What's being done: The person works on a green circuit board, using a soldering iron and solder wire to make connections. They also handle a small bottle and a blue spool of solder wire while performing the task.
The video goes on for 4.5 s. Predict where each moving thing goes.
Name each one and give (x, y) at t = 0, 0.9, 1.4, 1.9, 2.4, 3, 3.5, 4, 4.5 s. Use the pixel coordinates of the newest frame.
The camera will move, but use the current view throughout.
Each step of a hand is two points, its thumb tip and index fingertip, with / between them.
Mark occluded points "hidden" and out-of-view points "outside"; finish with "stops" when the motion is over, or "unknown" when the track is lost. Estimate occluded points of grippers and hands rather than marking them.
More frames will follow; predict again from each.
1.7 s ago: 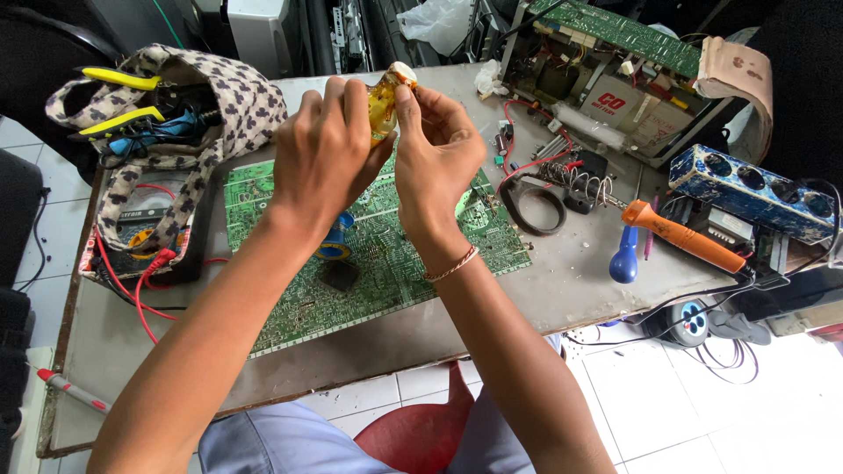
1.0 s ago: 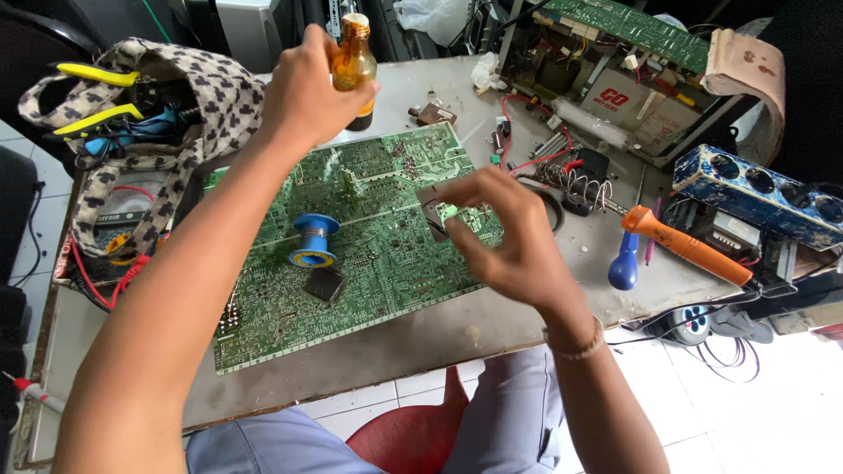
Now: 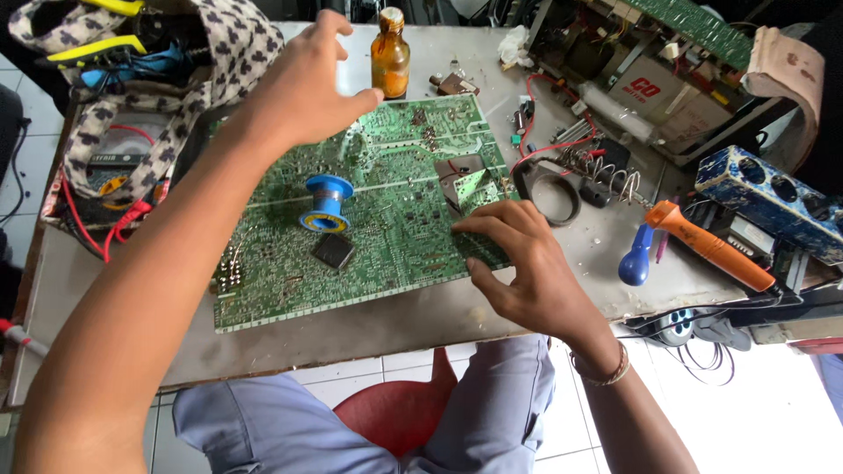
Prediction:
left hand: (380, 97)/(348, 32) (334, 121)/(333, 114) (328, 120)/(329, 115) (383, 316)/(381, 297) (399, 325)/(412, 314) (400, 324)/(410, 316) (400, 319)/(411, 309) stops
right hand: (471, 261)/(455, 230) (466, 262)/(450, 242) (465, 264)/(452, 234) (469, 265)/(455, 239) (467, 272)/(458, 256) (464, 285)/(455, 270) (463, 266)/(451, 249) (476, 277)/(456, 254) (478, 279)/(459, 266)

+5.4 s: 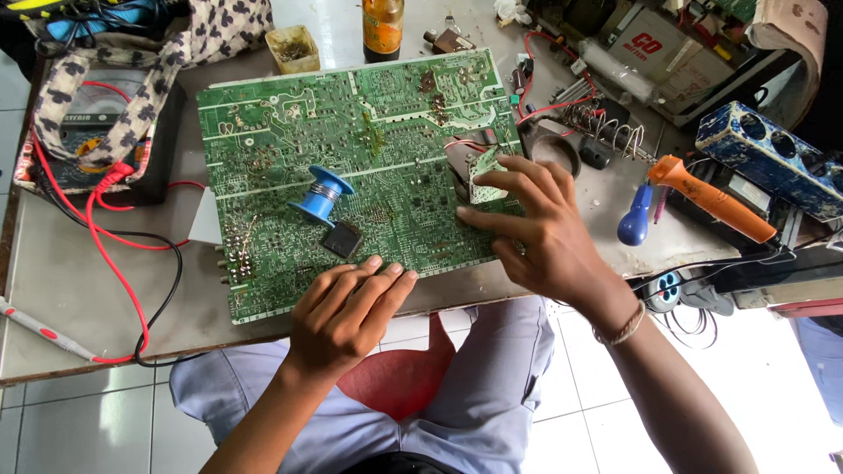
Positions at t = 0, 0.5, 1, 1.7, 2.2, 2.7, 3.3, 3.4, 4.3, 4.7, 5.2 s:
orange-handled soldering iron: (689, 186) (689, 186) (689, 186) (689, 186) (689, 186) (689, 186) (689, 186) (689, 186) (790, 264) (608, 265) (585, 270)
right hand: (499, 235)/(463, 219) (454, 269)/(460, 221) (446, 266)/(456, 233) (495, 280)/(488, 245) (549, 245)/(566, 204) (537, 232)/(554, 197) (542, 234)/(562, 200) (573, 234)/(571, 223) (824, 278)/outside (631, 282)/(628, 262) (600, 273)/(593, 258)

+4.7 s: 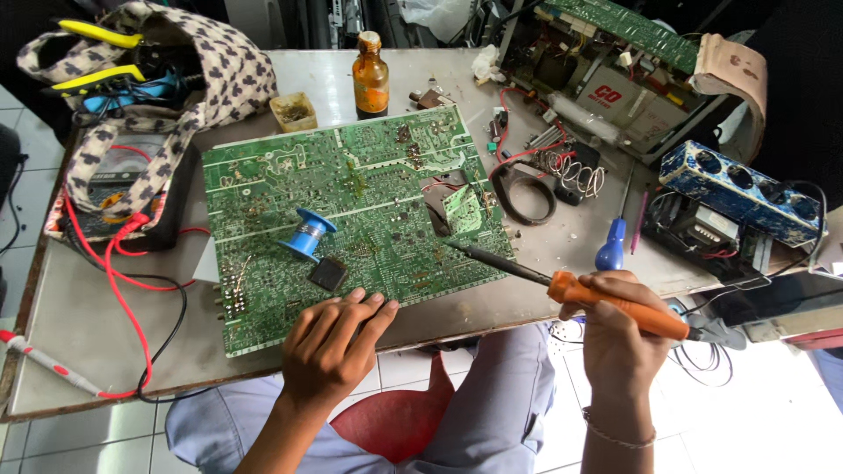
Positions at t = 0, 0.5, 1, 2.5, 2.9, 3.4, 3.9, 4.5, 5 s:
orange-handled soldering iron: (577, 291) (555, 295) (558, 307) (525, 347) (524, 346) (531, 342) (535, 335) stops
right hand: (600, 306)/(596, 288) (570, 299)/(563, 285) (580, 313)/(568, 308) (543, 367)/(542, 365) (545, 357)/(542, 363) (549, 361)/(546, 357) (556, 354)/(558, 355) (563, 350)/(565, 352) (557, 351)/(558, 351)

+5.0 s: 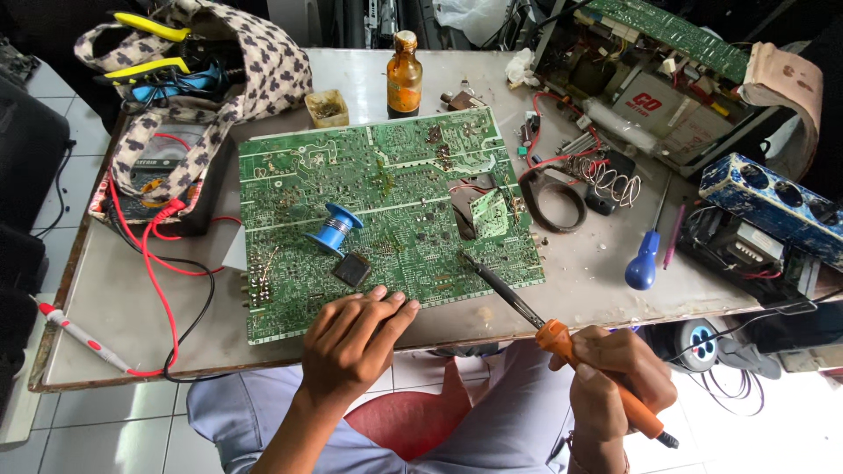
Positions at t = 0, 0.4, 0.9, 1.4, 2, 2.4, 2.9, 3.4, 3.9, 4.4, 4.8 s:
blue spool of solder wire: (335, 230) (335, 230) (335, 230) (335, 230) (386, 231) (427, 241) (426, 236) (409, 205) (421, 213) (420, 228) (425, 228)
orange-handled soldering iron: (564, 345) (570, 337) (542, 360) (543, 359) (552, 351) stops
left hand: (402, 303)/(415, 305) (399, 304)/(415, 305) (404, 303)/(416, 304) (399, 319)/(407, 307) (406, 259)/(413, 205) (446, 262)/(448, 233) (448, 254)/(444, 227) (423, 232)/(424, 212) (424, 233)/(428, 195) (426, 246)/(423, 212) (431, 246)/(430, 214)
right hand: (582, 363)/(583, 363) (592, 358)/(595, 361) (558, 382)/(559, 383) (559, 384)/(557, 382) (570, 373)/(570, 370) (569, 379)/(568, 371) stops

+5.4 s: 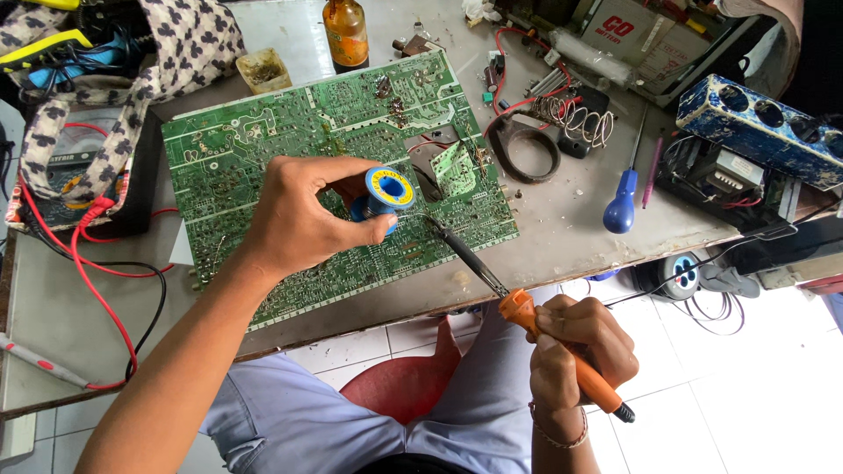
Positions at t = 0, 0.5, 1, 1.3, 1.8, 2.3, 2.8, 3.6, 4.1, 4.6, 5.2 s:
blue spool of solder wire: (383, 196) (387, 197) (386, 195) (389, 196) (393, 198) (395, 198) (398, 197) (395, 191) (392, 187) (370, 168) (357, 109)
left hand: (391, 217)/(386, 179) (394, 219)/(388, 181) (393, 218)/(389, 179) (394, 220)/(392, 180) (399, 220)/(394, 182) (401, 220)/(396, 182) (402, 218)/(400, 188) (402, 214)/(394, 184) (399, 207)/(394, 178) (384, 187)/(367, 152) (373, 135)/(360, 91)
right hand: (544, 340)/(548, 336) (543, 345)/(545, 337) (541, 336)/(543, 334) (542, 335)/(546, 335) (542, 342)/(545, 337) (543, 334)/(542, 335) (535, 337)/(534, 340) (534, 337)/(530, 342) (537, 334)/(538, 333) (541, 344)/(538, 344) (544, 329)/(544, 332)

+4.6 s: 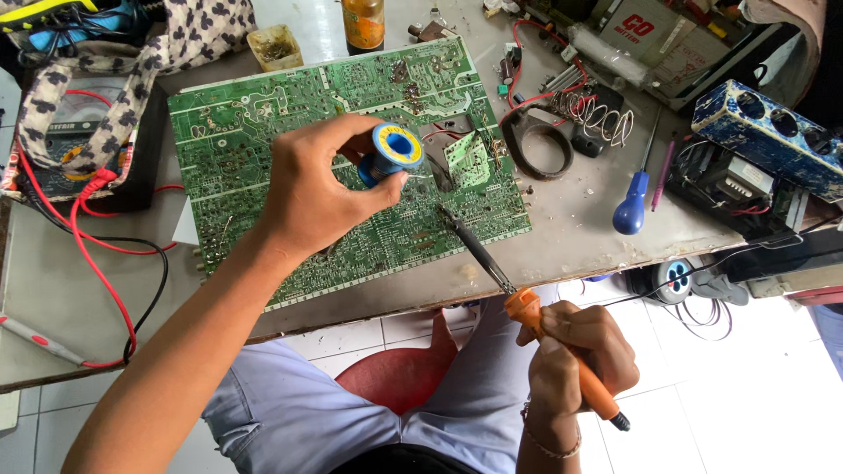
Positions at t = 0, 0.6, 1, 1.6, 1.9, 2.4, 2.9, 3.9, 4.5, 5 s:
blue spool of solder wire: (391, 154) (379, 92) (354, 63) (363, 64) (400, 118) (393, 147) (399, 152) (407, 165) (356, 101) (323, 74)
orange-handled soldering iron: (529, 315) (535, 308) (541, 291) (555, 268) (551, 274) (539, 288) (537, 287) (536, 288) (546, 278) (542, 269)
left hand: (403, 175)/(389, 138) (393, 120)/(382, 74) (369, 83)/(357, 45) (377, 85)/(371, 46) (402, 146)/(408, 99) (390, 175)/(398, 129) (405, 179)/(394, 132) (402, 183)/(404, 153) (368, 122)/(351, 90) (335, 96)/(322, 66)
right hand: (553, 342)/(550, 341) (556, 327)/(556, 330) (562, 308)/(564, 312) (576, 280)/(577, 287) (568, 285)/(568, 291) (555, 300)/(548, 299) (554, 302)/(552, 304) (538, 298)/(539, 297) (567, 289)/(564, 301) (563, 279)/(559, 290)

